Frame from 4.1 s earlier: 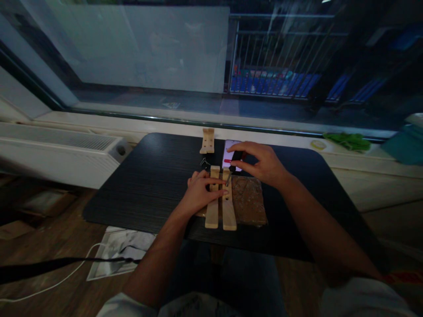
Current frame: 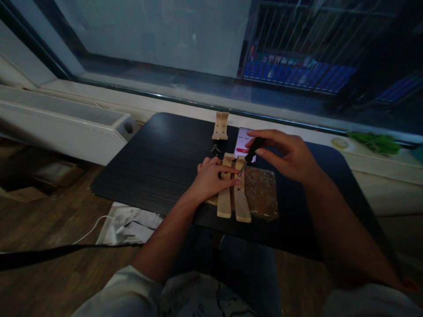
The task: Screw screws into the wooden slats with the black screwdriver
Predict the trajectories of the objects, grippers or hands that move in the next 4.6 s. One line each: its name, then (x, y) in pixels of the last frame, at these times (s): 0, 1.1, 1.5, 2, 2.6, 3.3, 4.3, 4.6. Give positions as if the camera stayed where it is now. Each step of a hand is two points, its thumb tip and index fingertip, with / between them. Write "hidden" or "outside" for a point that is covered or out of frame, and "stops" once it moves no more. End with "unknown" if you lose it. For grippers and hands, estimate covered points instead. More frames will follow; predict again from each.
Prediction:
right hand: (255, 152)/(243, 135) (246, 155)/(243, 137) (256, 153)/(243, 136) (249, 155)/(245, 138) (247, 155)/(248, 138) (254, 152)/(243, 134) (246, 155)/(245, 136) (255, 154)/(243, 136)

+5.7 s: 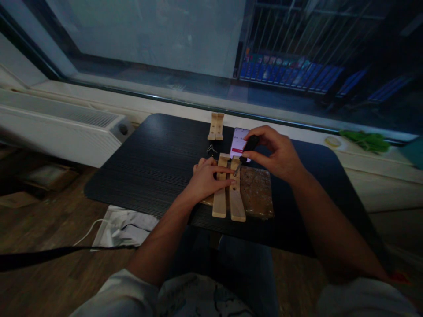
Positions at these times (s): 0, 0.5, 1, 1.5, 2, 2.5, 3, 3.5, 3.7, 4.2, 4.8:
right hand: (240, 156)/(243, 141) (245, 155)/(235, 136) (243, 155)/(238, 136) (240, 154)/(243, 138) (239, 154)/(243, 139) (237, 154)/(240, 136) (246, 155)/(236, 137) (242, 153)/(240, 140) (242, 153)/(241, 141) (240, 154)/(242, 140) (239, 156)/(234, 138)

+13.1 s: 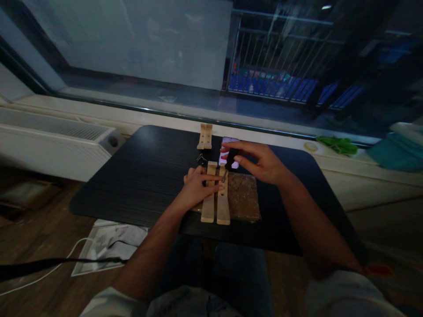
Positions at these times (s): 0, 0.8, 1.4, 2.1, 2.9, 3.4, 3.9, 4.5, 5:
right hand: (233, 159)/(219, 147) (227, 160)/(224, 148) (233, 160)/(219, 147) (225, 163)/(226, 151) (233, 159)/(220, 146) (229, 160)/(218, 145) (227, 160)/(220, 146) (227, 164)/(218, 148) (228, 161)/(219, 145)

